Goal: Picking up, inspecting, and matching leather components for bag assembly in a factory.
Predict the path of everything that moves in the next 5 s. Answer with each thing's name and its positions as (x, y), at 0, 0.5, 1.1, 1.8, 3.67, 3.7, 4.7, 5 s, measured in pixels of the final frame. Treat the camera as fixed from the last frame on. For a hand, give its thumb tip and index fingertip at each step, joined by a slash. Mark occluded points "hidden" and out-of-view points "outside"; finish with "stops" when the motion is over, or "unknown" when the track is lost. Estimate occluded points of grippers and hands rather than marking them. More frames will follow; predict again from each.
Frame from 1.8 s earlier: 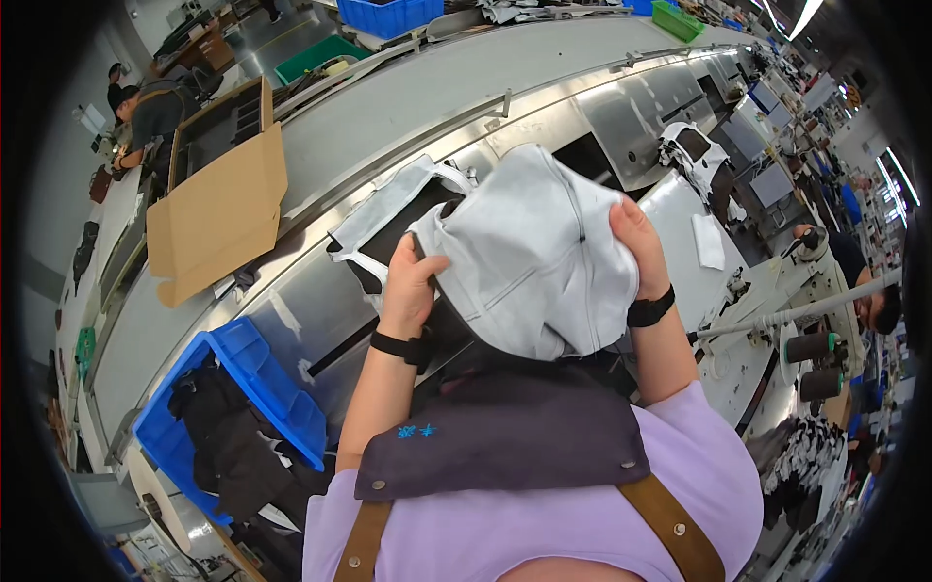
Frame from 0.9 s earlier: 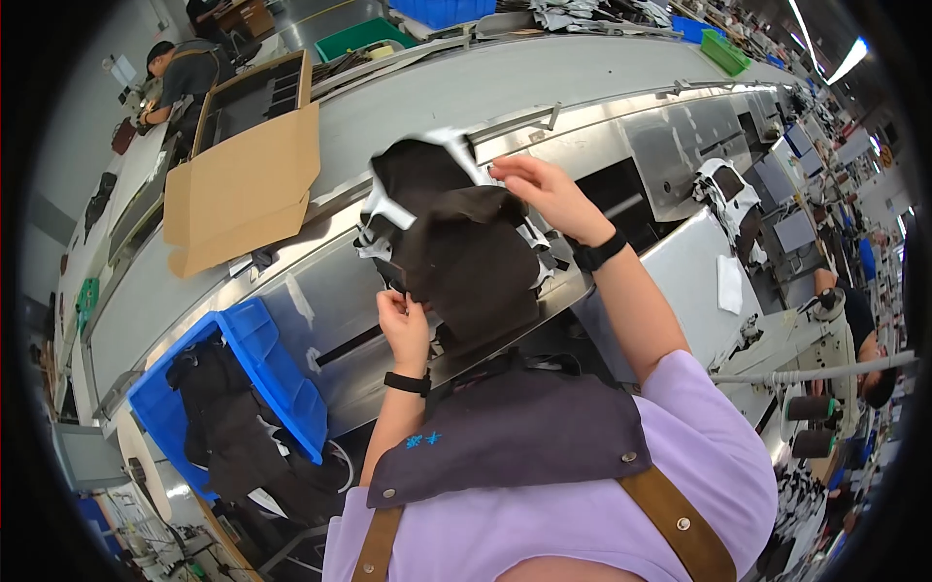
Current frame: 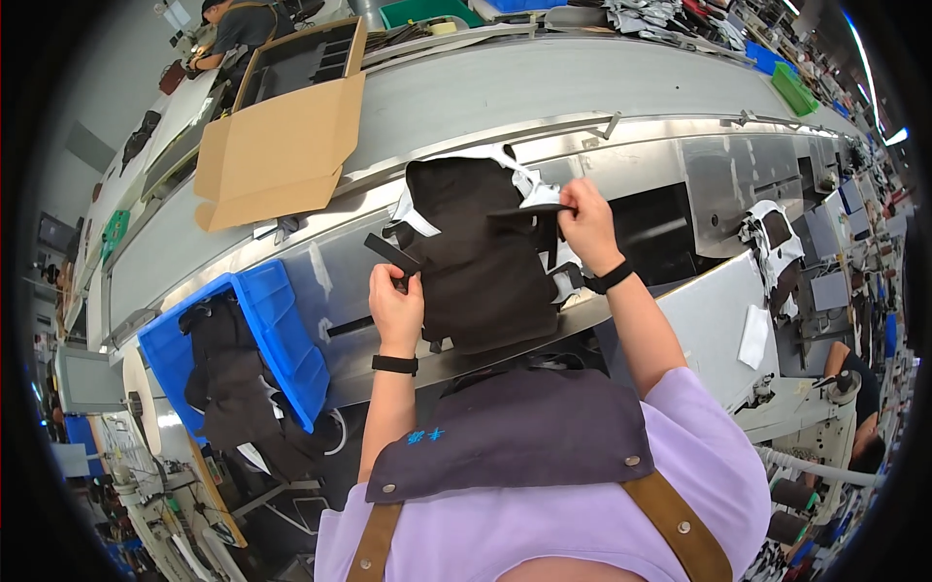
dark brown leather bag shell with white lining: (478, 269) (486, 270) (490, 256) (476, 266) (464, 252) stops
dark brown leather bag shell with grey lining and strap: hidden hidden hidden hidden (189, 339) (185, 334) (272, 339) (249, 318)
left hand: (417, 272)/(401, 274) (411, 270)/(404, 278) (405, 296)/(402, 300) (421, 316)/(420, 309) (133, 362)/(144, 371) (128, 361)/(139, 369) (271, 382)/(260, 380) (250, 402)/(248, 400)
right hand: (563, 210)/(564, 203) (583, 222)/(580, 217) (573, 222)/(584, 222) (470, 233)/(454, 228) (422, 336)/(408, 319) (414, 342)/(400, 324) (251, 432)/(232, 419) (234, 411)/(217, 397)

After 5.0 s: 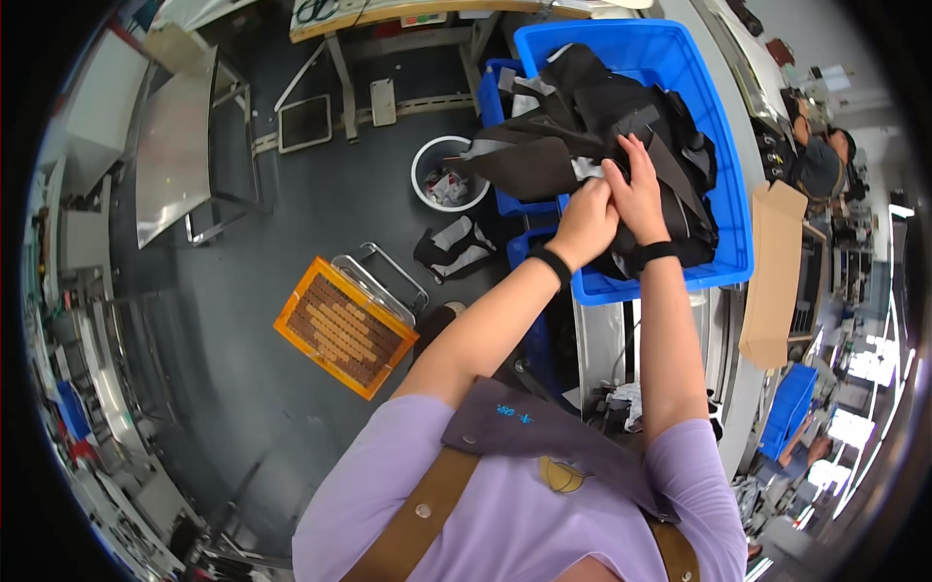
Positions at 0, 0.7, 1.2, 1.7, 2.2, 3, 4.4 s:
dark brown leather bag shell with white lining: (457, 247) (457, 247) (456, 246) (435, 273) (418, 238) (616, 377) (670, 456)
dark brown leather bag shell with grey lining and strap: (648, 182) (635, 154) stops
left hand: (613, 203)/(615, 198) (418, 343)/(402, 321) (424, 356)/(406, 337) (419, 344)/(402, 322) (378, 236)/(408, 219) (595, 358)/(616, 359) (671, 393)/(682, 385)
right hand: (604, 166)/(620, 141) (453, 303)/(458, 299) (463, 265)/(461, 257) (459, 301)/(459, 294) (476, 345)/(460, 327) (658, 456)/(661, 415) (724, 484)/(737, 446)

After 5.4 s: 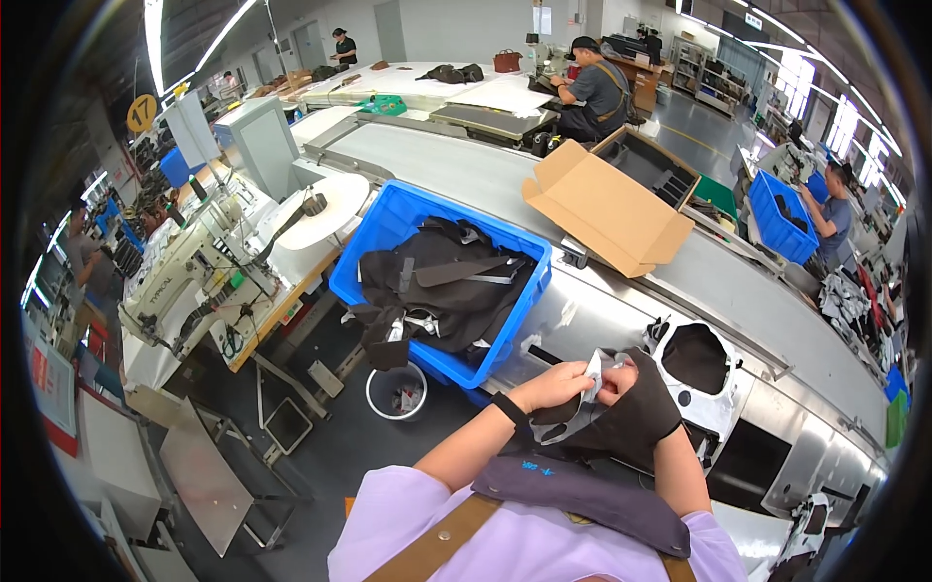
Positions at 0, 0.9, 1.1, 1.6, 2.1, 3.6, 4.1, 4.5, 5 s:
dark brown leather bag shell with white lining: (612, 407) (572, 394) (567, 400) (600, 385) (603, 366) (589, 364) (610, 334) (599, 350) (623, 362)
left hand: (590, 385)/(600, 381) (555, 339)/(559, 338) (523, 337)/(532, 350) (537, 379)/(548, 375) (522, 353)/(558, 345) (585, 348)/(589, 330) (578, 354)/(583, 306) (552, 349)/(563, 308) (541, 344)/(542, 312)
right hand: (606, 389)/(608, 383) (583, 414)/(589, 413) (619, 434)/(616, 430) (663, 370)/(654, 365) (678, 334)/(668, 341) (629, 362)/(625, 355) (639, 374)/(641, 362) (664, 383)/(668, 376) (671, 380)/(684, 375)

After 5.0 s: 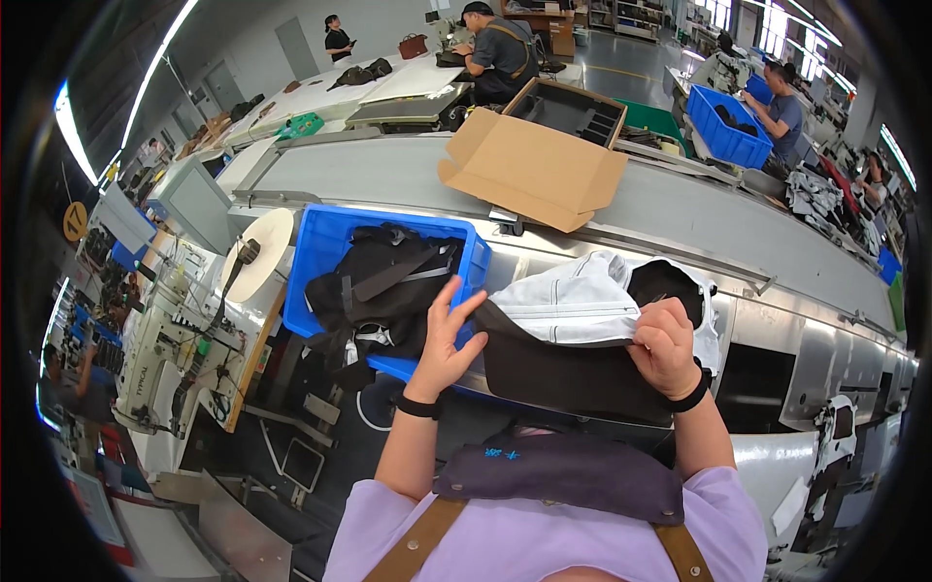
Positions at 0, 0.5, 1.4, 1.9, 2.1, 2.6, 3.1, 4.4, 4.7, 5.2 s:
dark brown leather bag shell with white lining: (568, 332) (568, 364) (655, 324) (680, 305) (663, 329) (658, 326) (682, 319) (694, 338) (687, 345) (698, 313)
left hand: (481, 332)/(471, 300) (495, 386)/(493, 359) (569, 331)/(557, 314) (589, 325)/(588, 319) (589, 348)/(585, 341) (624, 316)/(622, 302) (660, 297)/(654, 268) (577, 251)/(584, 319) (577, 257)/(579, 327) (554, 238)/(551, 303)
right hand: (626, 338)/(637, 332) (623, 321)/(643, 320) (712, 322)/(713, 317) (713, 361)/(721, 348) (696, 379)/(701, 364) (671, 315)/(670, 309) (675, 363)/(670, 315) (684, 357)/(669, 333) (668, 370)/(656, 340) (729, 339)/(730, 312)

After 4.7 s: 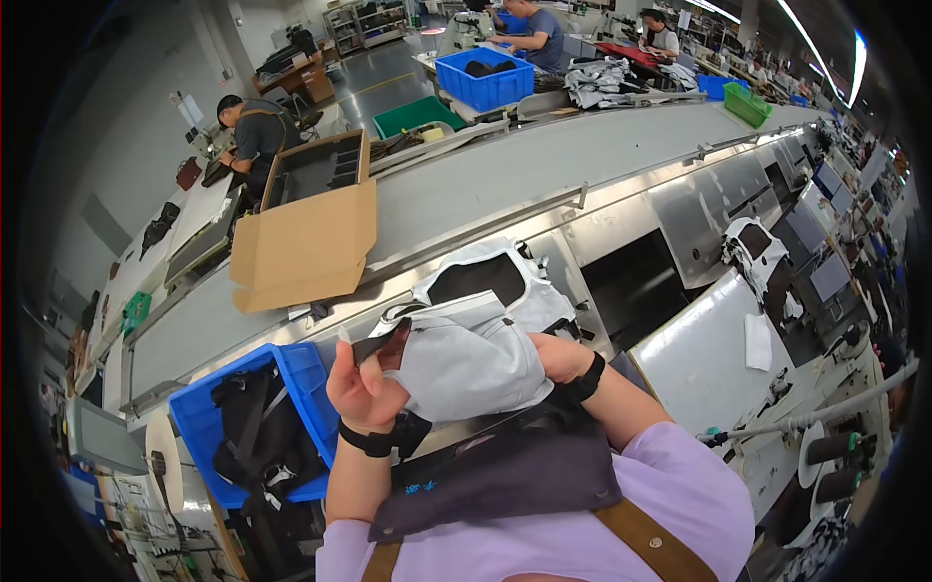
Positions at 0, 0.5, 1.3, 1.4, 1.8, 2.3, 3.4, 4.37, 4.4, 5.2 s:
dark brown leather bag shell with white lining: (463, 361) (443, 331) (561, 285) (519, 307) (506, 327) (511, 341) (497, 317) (474, 315) stops
dark brown leather bag shell with grey lining and strap: (256, 425) (256, 425) (256, 425) (256, 425) (256, 425) (256, 425) (256, 425) (206, 375) (207, 366) (286, 356)
left hand: (323, 341)/(363, 401) (297, 338)/(331, 394) (426, 259)/(451, 247) (414, 284)/(436, 280) (449, 360)/(432, 331) (450, 374)/(450, 350) (422, 324)/(409, 307) (160, 362)/(156, 370) (156, 359)/(153, 368) (256, 479)/(254, 479)
right hand: (501, 362)/(474, 341) (542, 296)/(527, 270) (507, 329)/(490, 328) (457, 363)/(444, 345) (479, 387)/(469, 374) (524, 283)/(526, 275) (546, 245)/(549, 250) (435, 344)/(434, 343) (422, 360)/(419, 358) (321, 363)/(325, 376)

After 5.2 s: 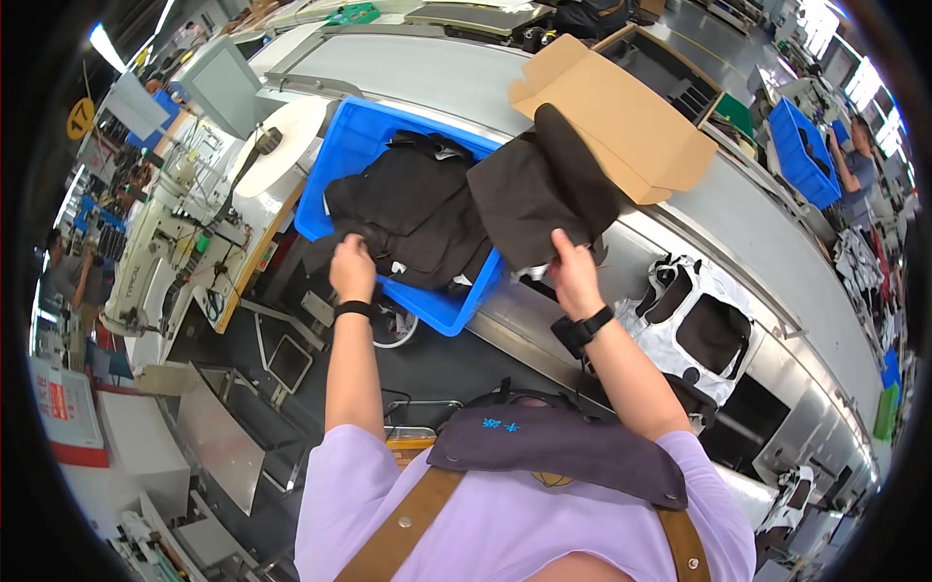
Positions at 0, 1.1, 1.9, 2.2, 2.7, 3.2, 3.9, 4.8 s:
dark brown leather bag shell with grey lining and strap: (542, 192) (747, 286) (780, 441) (769, 437) (797, 430) (827, 420) (749, 438) (729, 402)
dark brown leather bag piece with pale lining: (347, 250) (433, 214) stops
left hand: (362, 241)/(360, 239) (687, 249)/(693, 165) (721, 280)/(730, 273) (735, 305)/(737, 296) (782, 317)/(797, 311) (787, 284)/(794, 279) (698, 376)/(710, 384) (691, 295)/(695, 306)
right hand: (557, 228)/(545, 239) (833, 292)/(800, 227) (777, 399)/(770, 368) (785, 397)/(783, 351) (699, 448)/(685, 440) (744, 457)/(766, 395) (679, 423)/(698, 400) (699, 471)/(705, 468)

